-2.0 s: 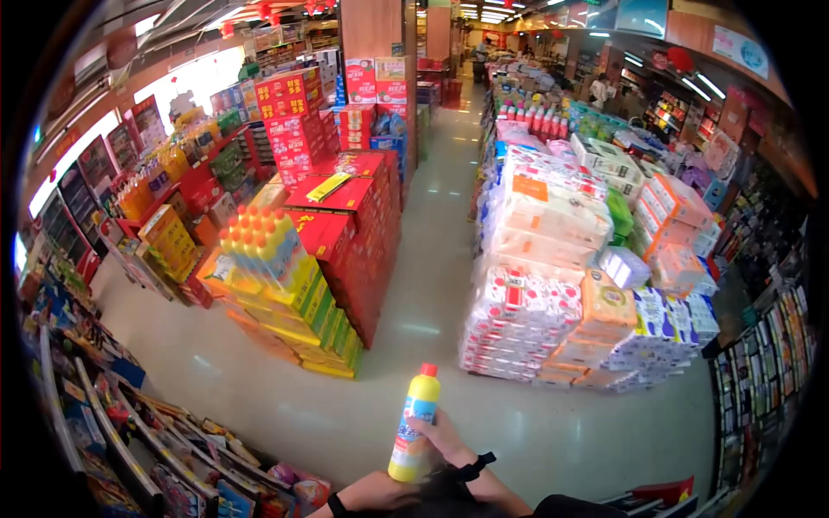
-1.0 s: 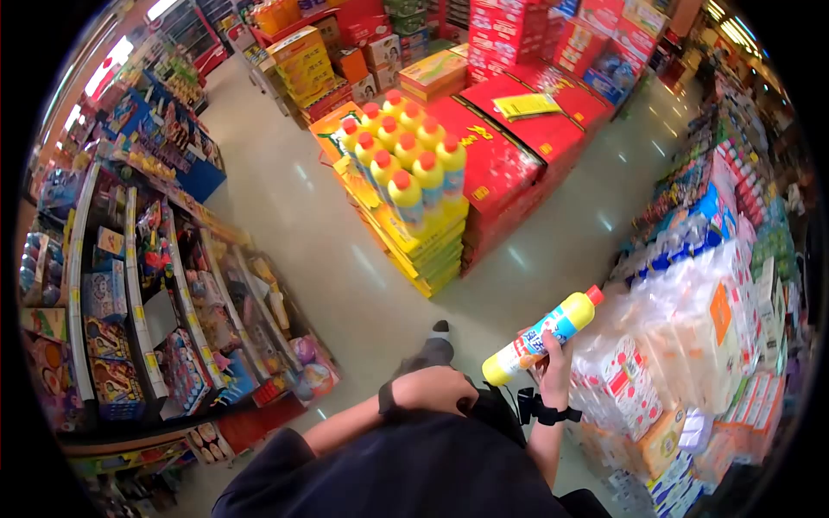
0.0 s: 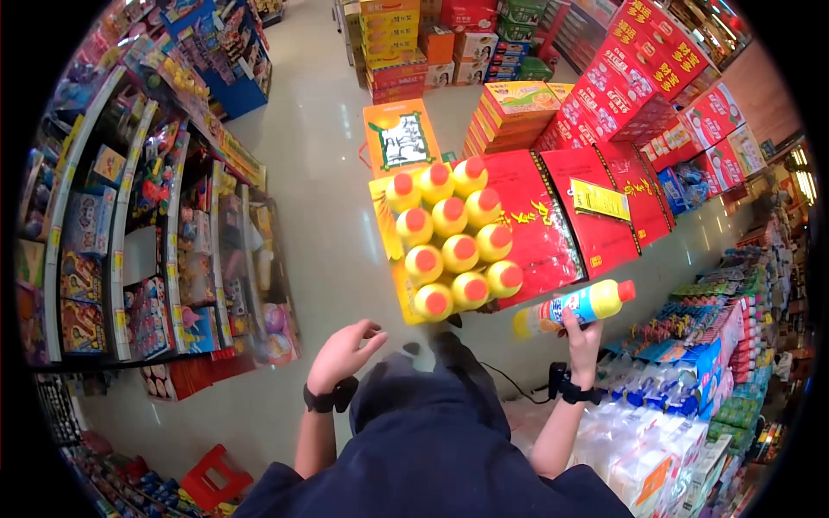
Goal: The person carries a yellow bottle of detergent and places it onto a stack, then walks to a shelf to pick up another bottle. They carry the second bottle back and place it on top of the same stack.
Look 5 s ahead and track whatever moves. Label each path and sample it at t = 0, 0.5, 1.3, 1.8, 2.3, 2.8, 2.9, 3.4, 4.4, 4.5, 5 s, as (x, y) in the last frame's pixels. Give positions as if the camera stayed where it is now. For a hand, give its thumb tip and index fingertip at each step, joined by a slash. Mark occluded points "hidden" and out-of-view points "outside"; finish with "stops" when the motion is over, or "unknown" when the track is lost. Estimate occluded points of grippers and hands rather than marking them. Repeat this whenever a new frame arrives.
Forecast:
yellow detergent bottle with red cap: (574, 308) (560, 155) (473, 146) (455, 151) (454, 151) (454, 151) (454, 151) (454, 151) hidden hidden hidden
left hand: (383, 337)/(377, 330) (372, 254)/(367, 255) (400, 164)/(409, 157) (445, 169)/(458, 147) (402, 160)/(408, 140) (390, 312)/(383, 304) (404, 325)/(395, 317) (372, 393)/(367, 388) (305, 512)/(306, 509) (289, 509)/(291, 508) (276, 517)/(284, 517)
right hand: (564, 311)/(569, 300) (534, 179)/(533, 161) (472, 177)/(462, 156) (465, 188)/(448, 168) (479, 191)/(469, 174) (519, 240)/(514, 224) (519, 252)/(515, 237) (486, 338)/(483, 324) (407, 374)/(410, 372) (405, 376)/(406, 368) (236, 415)/(241, 412)

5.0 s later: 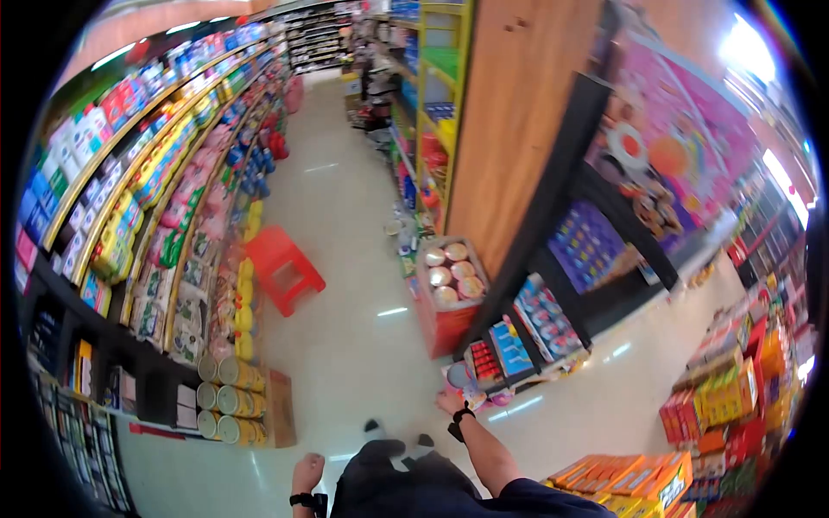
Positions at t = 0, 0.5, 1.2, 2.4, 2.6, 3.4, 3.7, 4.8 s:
left hand: (322, 458)/(320, 460) (308, 468)/(306, 470) (278, 340)/(280, 346) (296, 229)/(299, 234) (299, 214)/(301, 221) (296, 190)/(297, 197) (296, 181)/(296, 189) (280, 158)/(279, 164)
right hand: (437, 397)/(437, 400) (416, 414)/(421, 416) (393, 322)/(395, 325) (394, 244)/(397, 249) (383, 214)/(384, 219) (372, 180)/(373, 182) (352, 153)/(353, 158) (339, 146)/(342, 147)

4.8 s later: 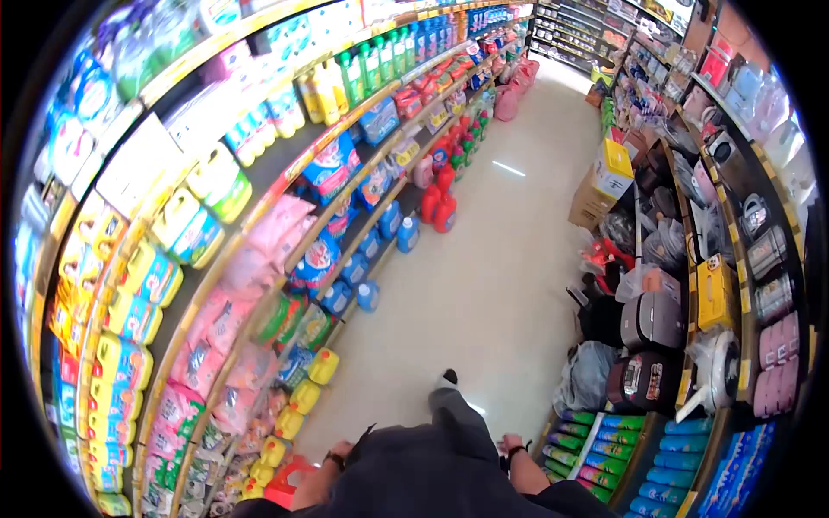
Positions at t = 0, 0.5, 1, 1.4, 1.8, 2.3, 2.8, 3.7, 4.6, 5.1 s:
yellow detergent bottle with red cap: hidden hidden hidden hidden hidden hidden hidden (297, 115) (297, 146) (322, 191)
left hand: (357, 444)/(352, 447) (368, 390)/(366, 395) (364, 334)/(368, 342) (347, 280)/(346, 287) (305, 159)/(305, 162) (283, 109)/(277, 112) (279, 118)/(272, 118) (305, 114)/(289, 113) (312, 126)/(283, 132) (319, 188)/(298, 212)
right hand: (493, 445)/(498, 445) (474, 316)/(472, 319) (505, 373)/(508, 375) (479, 274)/(479, 276) (335, 148)/(332, 145) (289, 106)/(285, 95) (286, 115)/(284, 103) (294, 120)/(284, 106) (305, 160)/(285, 147) (343, 185)/(316, 176)

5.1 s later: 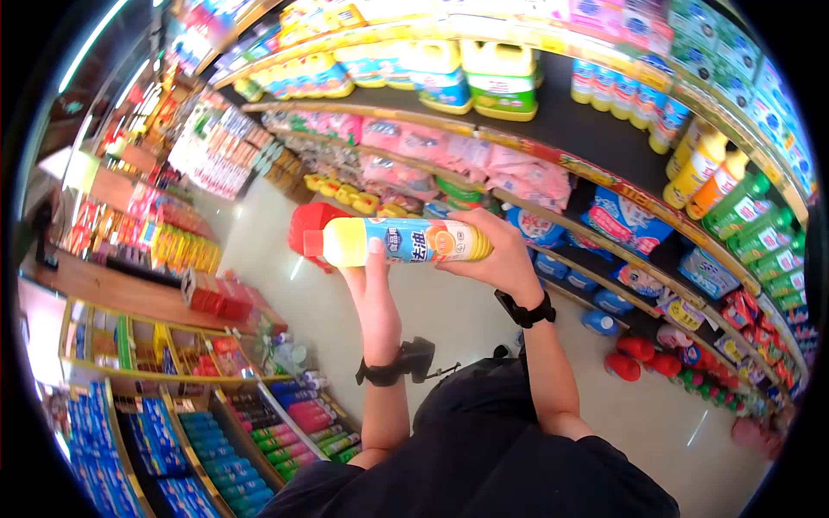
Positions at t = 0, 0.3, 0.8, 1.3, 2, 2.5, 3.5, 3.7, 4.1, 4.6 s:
yellow detergent bottle with red cap: (399, 242) (320, 286) (284, 228) (261, 153) (227, 169) (185, 226) (170, 257) (171, 259) (167, 255) (161, 260)
left hand: (368, 243)/(353, 224) (347, 297)/(312, 268) (329, 241)/(309, 220) (276, 165)/(266, 167) (235, 179)/(231, 181) (189, 235)/(187, 235) (177, 256)/(180, 258) (174, 257)/(178, 259) (169, 256)/(173, 256) (162, 263)/(167, 263)
right hand: (443, 265)/(455, 219) (375, 312)/(373, 264) (314, 263)/(314, 234) (270, 181)/(274, 178) (237, 193)/(240, 187) (197, 239)/(200, 241) (164, 257)/(163, 259) (166, 258)/(165, 257) (162, 254)/(162, 250) (157, 260)/(157, 254)

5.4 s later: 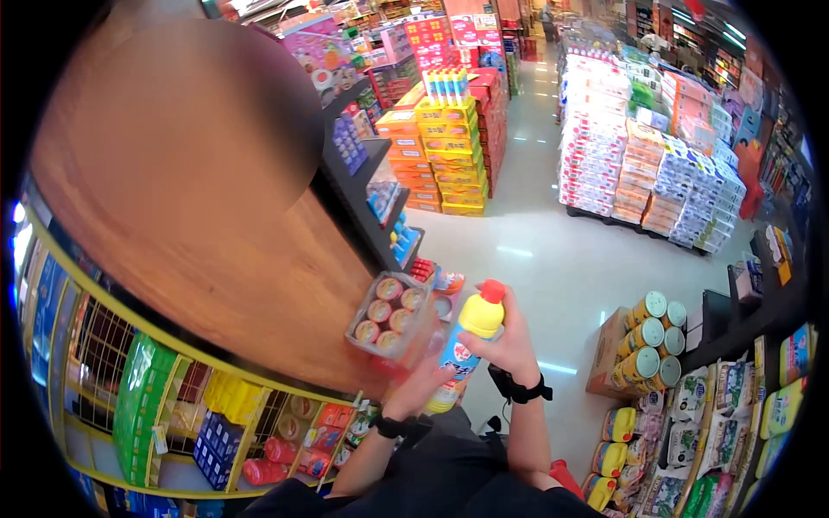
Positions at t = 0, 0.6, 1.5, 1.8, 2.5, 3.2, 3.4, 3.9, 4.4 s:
yellow detergent bottle with red cap: (466, 344) (545, 208) (528, 104) (542, 82) (536, 70) (480, 55) (470, 52) (450, 61) (426, 68)
left hand: (456, 369)/(465, 368) (539, 251)/(543, 257) (527, 142)/(527, 149) (540, 114)/(539, 121) (540, 91)/(542, 100) (490, 78)/(484, 81) (481, 76)/(471, 78) (456, 78)/(446, 78) (429, 83)/(419, 84)
right hand: (461, 335)/(482, 286) (548, 217)/(560, 195) (528, 118)/(528, 108) (539, 95)/(536, 88) (539, 80)/(541, 76) (485, 69)/(480, 66) (474, 67)/(466, 62) (472, 57)/(469, 56) (468, 60)/(467, 62)

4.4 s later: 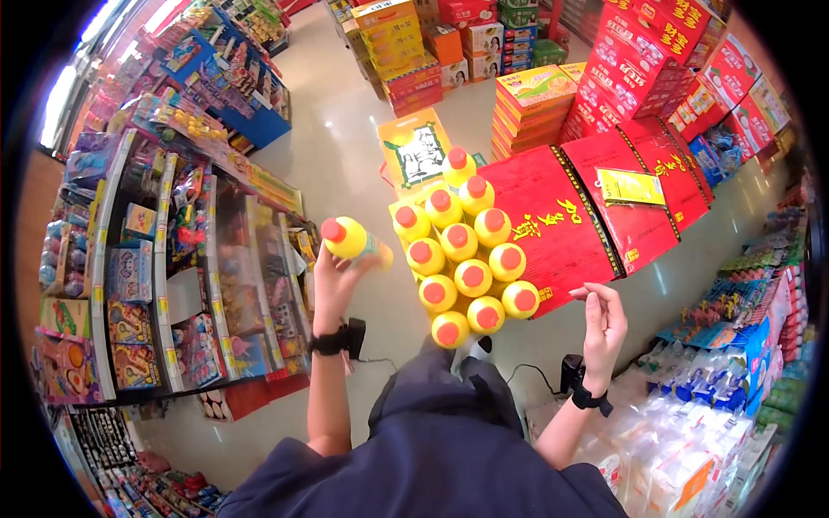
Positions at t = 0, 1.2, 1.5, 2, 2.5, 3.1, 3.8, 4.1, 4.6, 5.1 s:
yellow detergent bottle with red cap: (355, 242) (418, 176) (425, 176) (427, 181) (428, 182) (428, 182) hidden hidden hidden hidden
left hand: (373, 258)/(353, 232) (420, 207)/(431, 186) (430, 209)/(440, 189) (430, 217)/(438, 191) (385, 244)/(391, 235) (391, 361)/(393, 350) (331, 474)/(331, 466) (324, 500)/(326, 495) (309, 501)/(315, 499) (304, 502)/(313, 501)
right hand: (593, 296)/(587, 287) (541, 219)/(539, 215) (546, 226)/(543, 222) (550, 231)/(547, 227) (558, 261)/(553, 255) (541, 325)/(533, 322) (386, 402)/(387, 399) (351, 425)/(354, 420) (360, 398)/(365, 395) (282, 421)/(287, 420)

